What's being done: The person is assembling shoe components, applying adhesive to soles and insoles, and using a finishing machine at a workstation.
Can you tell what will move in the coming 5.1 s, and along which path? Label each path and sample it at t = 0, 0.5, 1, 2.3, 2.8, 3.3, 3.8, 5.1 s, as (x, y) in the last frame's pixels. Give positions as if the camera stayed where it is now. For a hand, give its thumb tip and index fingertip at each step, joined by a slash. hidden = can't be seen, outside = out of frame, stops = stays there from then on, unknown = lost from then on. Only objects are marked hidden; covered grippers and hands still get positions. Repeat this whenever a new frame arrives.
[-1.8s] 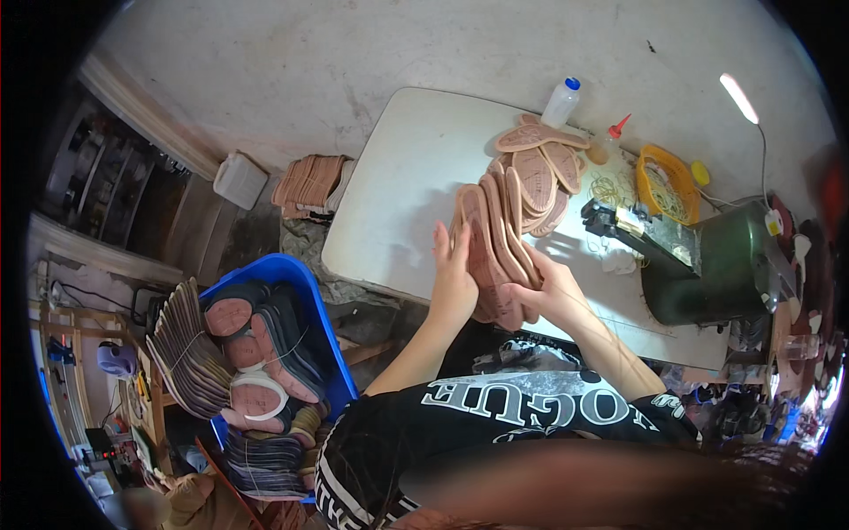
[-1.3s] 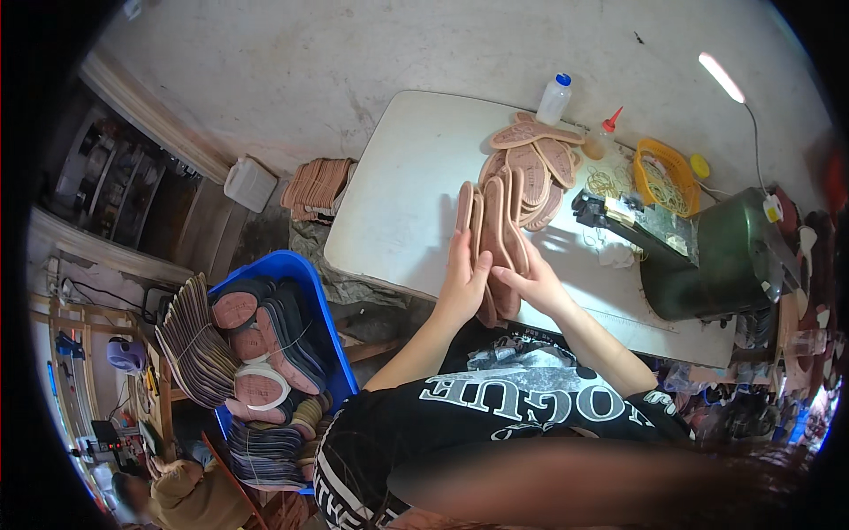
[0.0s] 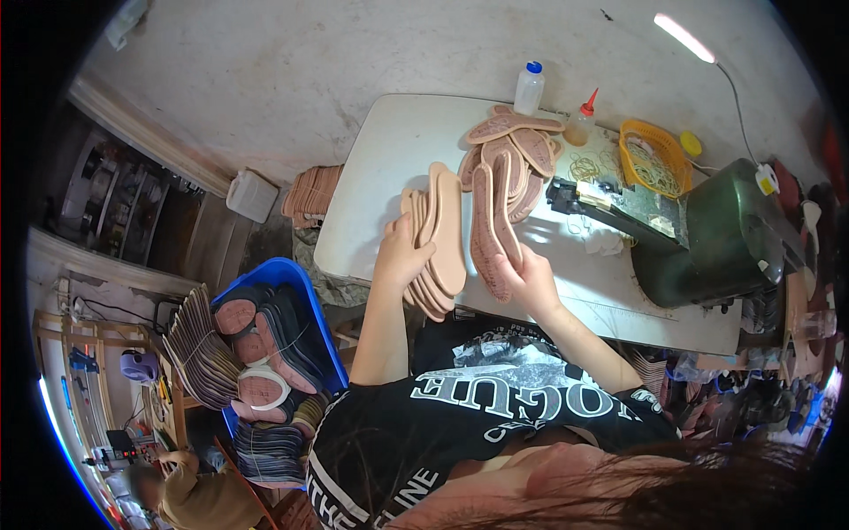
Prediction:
tan-edged pink insole: (512, 123) (512, 123) (512, 123) (512, 123) (512, 123) (512, 123) (512, 123) (471, 130)
tan-edged pink insole: (535, 148) (535, 148) (535, 148) (535, 148) (535, 148) (477, 198) (483, 197) hidden
small pile of pink insoles: (511, 175) (511, 175) (508, 174) (465, 234) hidden hidden hidden hidden
left hand: (433, 244)/(409, 213) (471, 236)/(425, 197) (446, 232)/(426, 193) (461, 233)/(416, 199) (453, 241)/(426, 193) (485, 228)/(440, 185) (490, 243)/(491, 195) (451, 144)/(448, 132)
right hand: (496, 261)/(501, 258) (451, 294)/(458, 250) (511, 204)/(553, 198) (457, 272)/(491, 217) (461, 265)/(491, 223) (466, 265)/(497, 220) (458, 275)/(500, 219) (458, 282)/(497, 224)

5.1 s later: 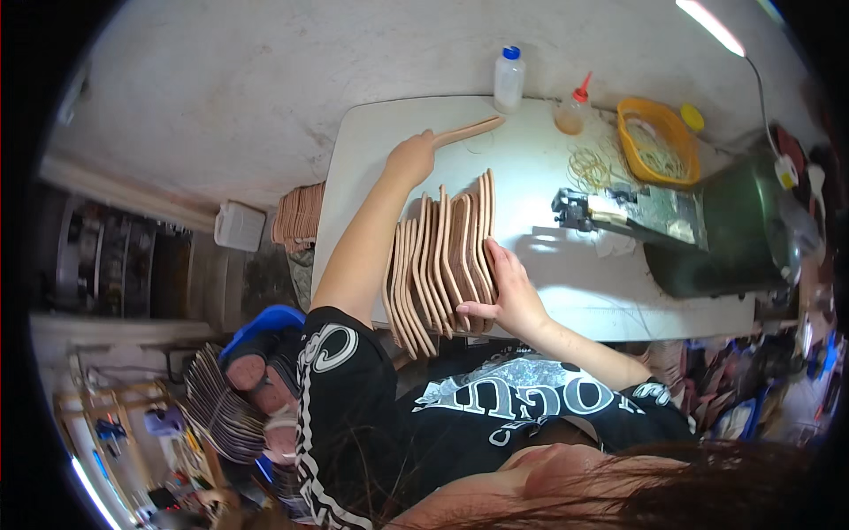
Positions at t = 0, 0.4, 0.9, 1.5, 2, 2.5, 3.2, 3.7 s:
stack of tan insoles: (440, 262) (447, 264) (456, 275) (450, 241) (456, 262) (464, 266) (456, 264) (454, 261)
tan-edged pink insole: (454, 135) (373, 244) hidden hidden hidden hidden hidden hidden
left hand: (433, 152)/(428, 139) (372, 254)/(363, 262) (420, 279)/(403, 249) (442, 287)/(411, 225) (424, 241)/(404, 234) (473, 249)/(437, 215) (464, 244)/(429, 206) (462, 247)/(443, 220)
right hand: (463, 310)/(497, 240) (470, 305)/(509, 232) (480, 265)/(491, 216) (478, 282)/(480, 232) (489, 252)/(503, 264) (489, 258)/(512, 257) (480, 315)/(505, 253) (486, 321)/(499, 267)

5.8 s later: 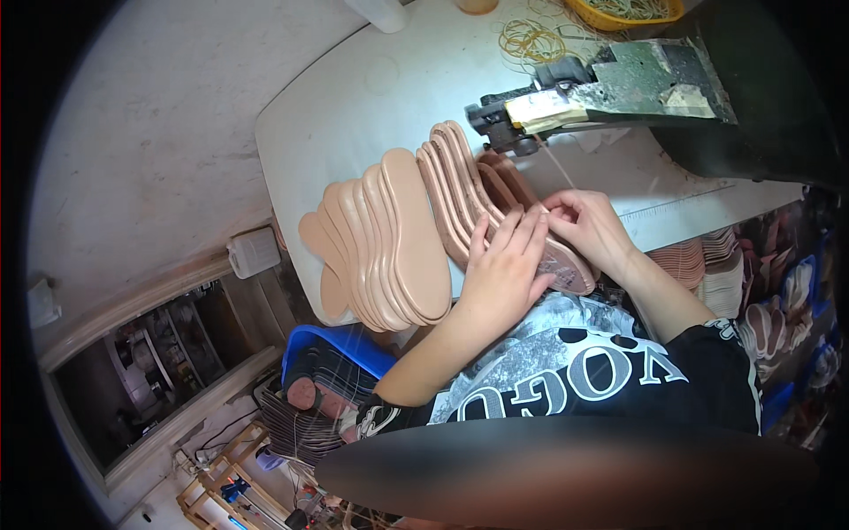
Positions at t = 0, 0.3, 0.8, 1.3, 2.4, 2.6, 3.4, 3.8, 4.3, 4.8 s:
stack of tan insoles: (422, 232) (442, 225) (438, 224) (439, 224) (440, 222) (440, 222) (437, 225) (433, 226) (433, 226) (426, 228)
tan-edged pink insole: (552, 238) (547, 216) (540, 209) (550, 214) (552, 210) (549, 210) stops
left hand: (549, 277)/(537, 223) (551, 273)/(547, 229) (549, 266)/(550, 227) stops
right hand: (548, 218)/(550, 209) (564, 215)/(570, 202) (561, 217)/(564, 213) (576, 196)/(579, 194) (574, 214)/(578, 211) (563, 221)/(573, 215) (568, 216)/(573, 215) (567, 203)/(570, 215) (561, 208)/(577, 215) (561, 216)/(588, 222)

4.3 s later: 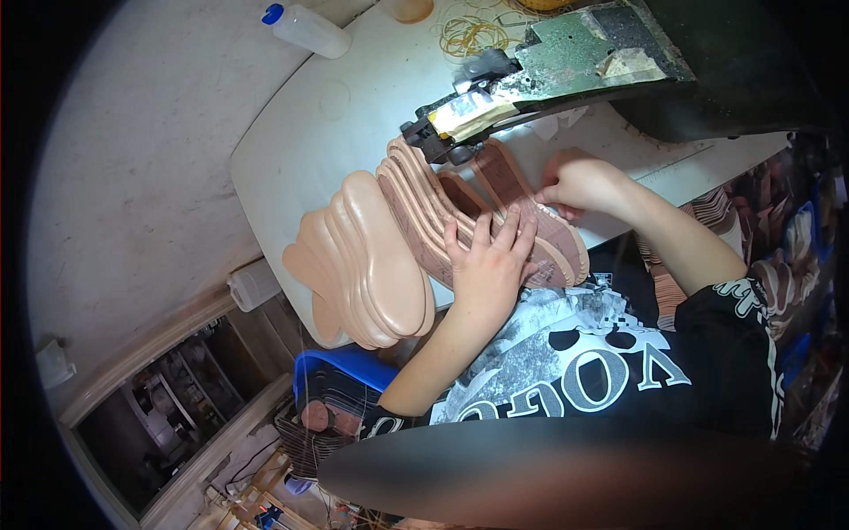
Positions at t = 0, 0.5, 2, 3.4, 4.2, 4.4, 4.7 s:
stack of tan insoles: (401, 246) (389, 253) (348, 327) stops
tan-edged pink insole: (527, 207) (525, 210) (497, 227) (475, 297) (468, 278) (463, 257) (448, 187)
left hand: (532, 266)/(533, 218) (529, 272)/(512, 213) (450, 252)/(393, 240) (492, 307)/(473, 282) (471, 287)/(456, 263) (423, 248)/(408, 225) (386, 126)/(385, 140)
right hand: (539, 200)/(558, 204) (540, 208)/(570, 209) (528, 213)/(526, 221) (527, 285)/(535, 277) (541, 340)/(541, 336) (532, 295)/(510, 261) (503, 255)/(491, 258)

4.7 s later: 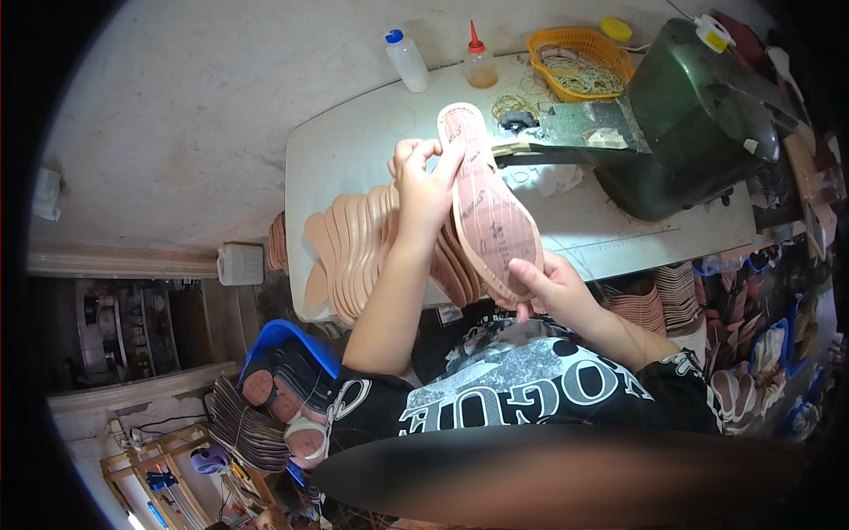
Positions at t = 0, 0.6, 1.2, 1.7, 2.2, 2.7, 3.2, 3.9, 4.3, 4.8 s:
stack of tan insoles: (378, 249) (378, 249) (378, 249) (378, 249) (414, 227) (387, 227) (377, 247) (400, 262) (413, 260) (425, 242)
tan-edged pink insole: (487, 205) (482, 167) (483, 287) (518, 252) (514, 246) hidden hidden hidden hidden hidden
left hand: (459, 146)/(450, 158) (452, 116)/(437, 125) (432, 277)/(428, 266) (450, 283)/(447, 274) (494, 295)/(493, 274) (417, 283)/(404, 258) (372, 270)/(372, 259) (399, 284)/(398, 276) (406, 266)/(399, 250) (413, 271)/(401, 253)
right hand: (514, 266)/(500, 272) (513, 204)/(497, 222) (535, 330)/(532, 316) (536, 293)/(538, 283) (528, 294)/(540, 243) (508, 272)/(520, 225) (493, 272)/(494, 224) (469, 249)/(487, 206) (471, 257)/(484, 218) (476, 267)/(485, 231)

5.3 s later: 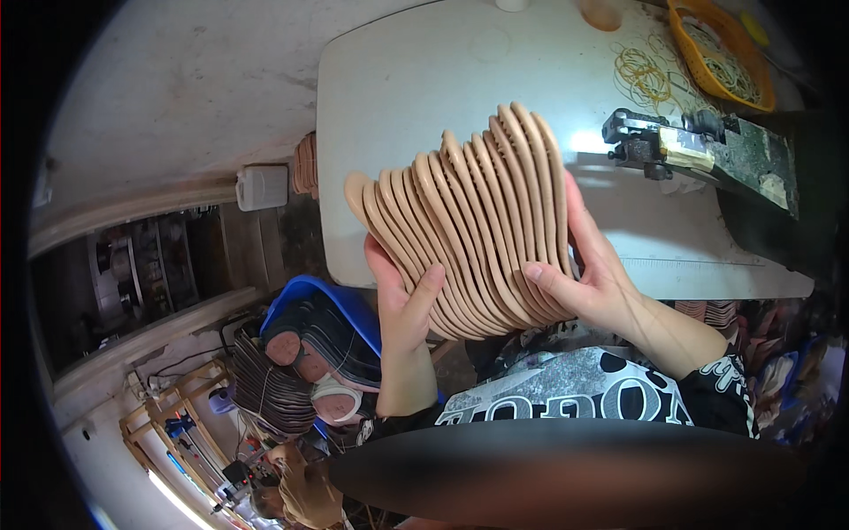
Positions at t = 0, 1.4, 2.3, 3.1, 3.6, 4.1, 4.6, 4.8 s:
stack of tan insoles: (475, 228) (509, 254) (519, 262) (535, 273) (545, 242) (552, 227) (550, 227) (542, 238)
left hand: (439, 263)/(382, 216) (479, 224)/(441, 197) (452, 236)/(466, 195) (411, 225)/(442, 179) (490, 214)/(464, 188) (500, 207)/(465, 178) (505, 211)/(456, 186) (489, 219)/(437, 195)
right hand: (535, 269)/(556, 168) (543, 258)/(567, 223) (586, 269)/(602, 253) (640, 216)/(569, 202) (587, 179)/(585, 185) (576, 278)/(579, 244) (580, 264)/(586, 265) (605, 282)/(612, 278)

